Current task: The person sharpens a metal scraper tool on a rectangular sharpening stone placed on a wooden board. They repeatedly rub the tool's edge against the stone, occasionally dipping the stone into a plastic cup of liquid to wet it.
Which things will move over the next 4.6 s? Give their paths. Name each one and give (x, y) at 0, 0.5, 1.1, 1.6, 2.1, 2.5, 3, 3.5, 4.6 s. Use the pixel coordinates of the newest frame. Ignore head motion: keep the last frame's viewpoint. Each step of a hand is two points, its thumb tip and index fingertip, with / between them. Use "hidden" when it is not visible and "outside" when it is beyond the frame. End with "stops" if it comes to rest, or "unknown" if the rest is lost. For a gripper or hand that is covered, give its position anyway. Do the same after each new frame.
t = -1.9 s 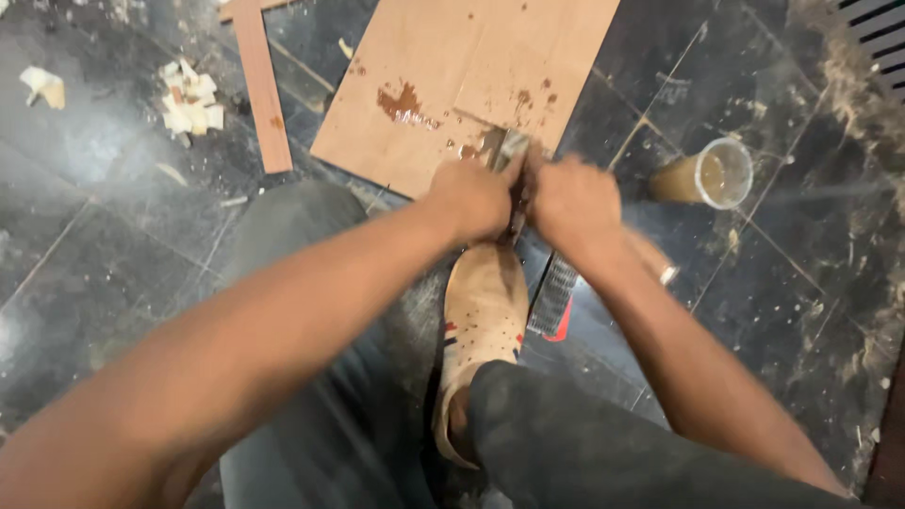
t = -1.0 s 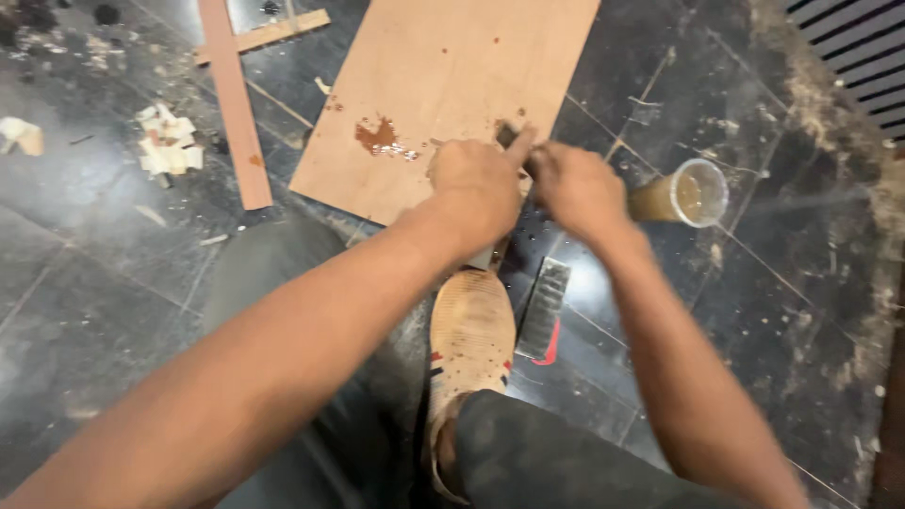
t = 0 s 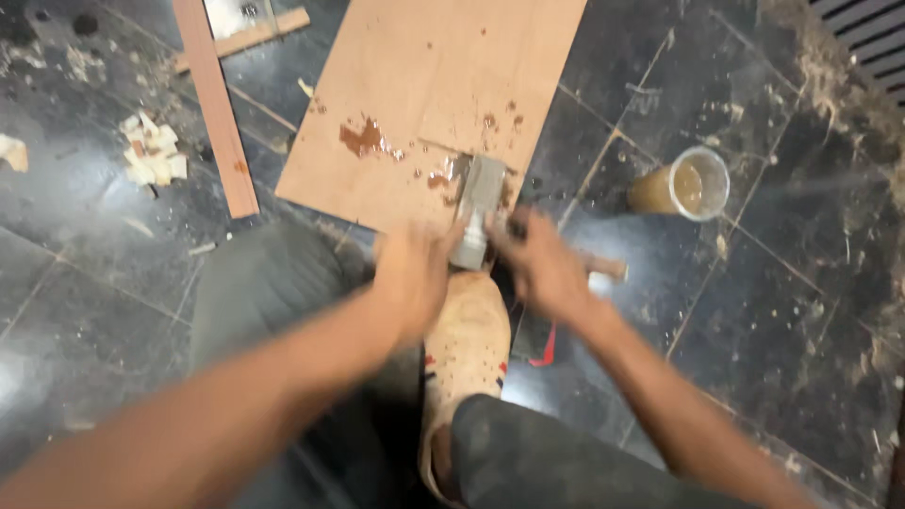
metal chisel with wooden handle: (544, 252) (554, 228) (560, 230) (558, 223) (531, 261) (539, 227) (535, 268) (554, 216) (555, 317)
clear plastic cup of brownish liquid: (682, 187) (682, 187) (682, 194) (688, 114) (668, 111) stops
left hand: (445, 273)/(464, 196) (432, 255)/(479, 186) (432, 257)/(477, 185) (432, 256)/(477, 185) (435, 275)/(462, 198) (450, 263)/(449, 211) (437, 285)/(449, 220) (490, 231)/(516, 150) (465, 294)/(476, 227)
right hand: (516, 245)/(480, 204) (560, 231)/(567, 196) (635, 213)/(661, 194) (646, 151)/(679, 143) (512, 262)/(486, 222) (502, 233)/(476, 192) (513, 250)/(466, 213) (554, 199)/(547, 199) (508, 263)/(495, 220)

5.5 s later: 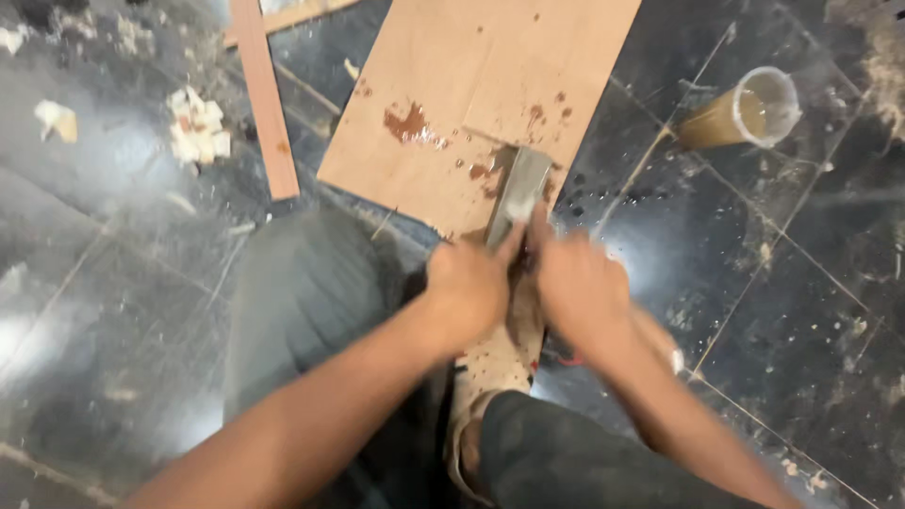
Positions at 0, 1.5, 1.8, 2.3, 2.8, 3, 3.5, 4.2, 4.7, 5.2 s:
metal chisel with wooden handle: (594, 287) (579, 219) (562, 291) (571, 264) (573, 238) (590, 271) (585, 224) (571, 335) (583, 292) (594, 243)
left hand: (493, 279)/(514, 212) (461, 263)/(498, 194) (449, 315)/(485, 248) (449, 287)/(493, 211) (496, 259)/(518, 195) (479, 271)/(512, 208) (487, 241)/(512, 178) (478, 300)/(500, 230) (493, 285)/(518, 213) (473, 275)/(524, 203)
right hand: (543, 267)/(535, 229) (552, 246)/(526, 211) (542, 280)/(513, 245) (546, 275)/(504, 227) (568, 224)/(565, 205) (558, 227)/(549, 211) (529, 220)/(534, 175) (526, 278)/(524, 223) (530, 251)/(536, 205) (552, 217)/(557, 203)

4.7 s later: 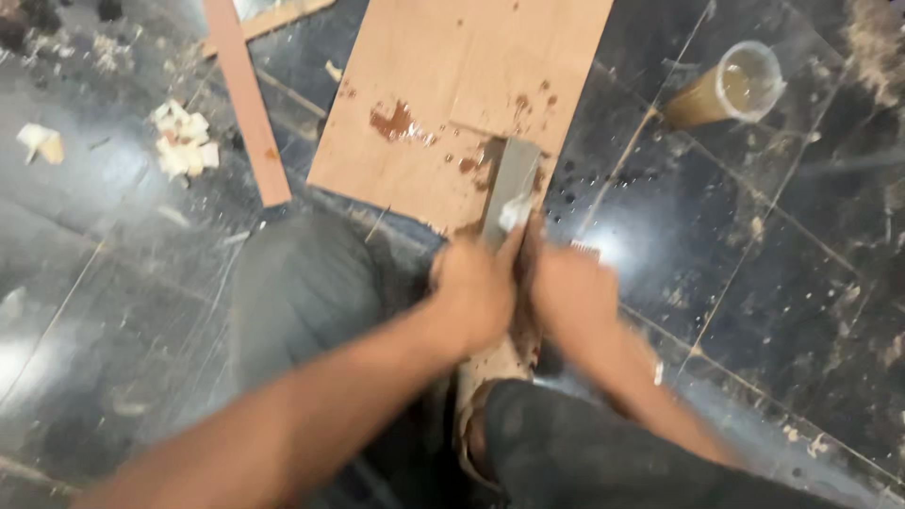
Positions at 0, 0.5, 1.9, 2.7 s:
metal chisel with wooden handle: (583, 293) (591, 243) hidden (589, 250)
left hand: (494, 290)/(515, 218) (474, 281)/(521, 208) (451, 270)/(454, 201) (510, 238)/(541, 172)
right hand: (528, 255)/(532, 209) (548, 220)/(553, 206) (518, 318)/(500, 282) (560, 250)/(537, 215)

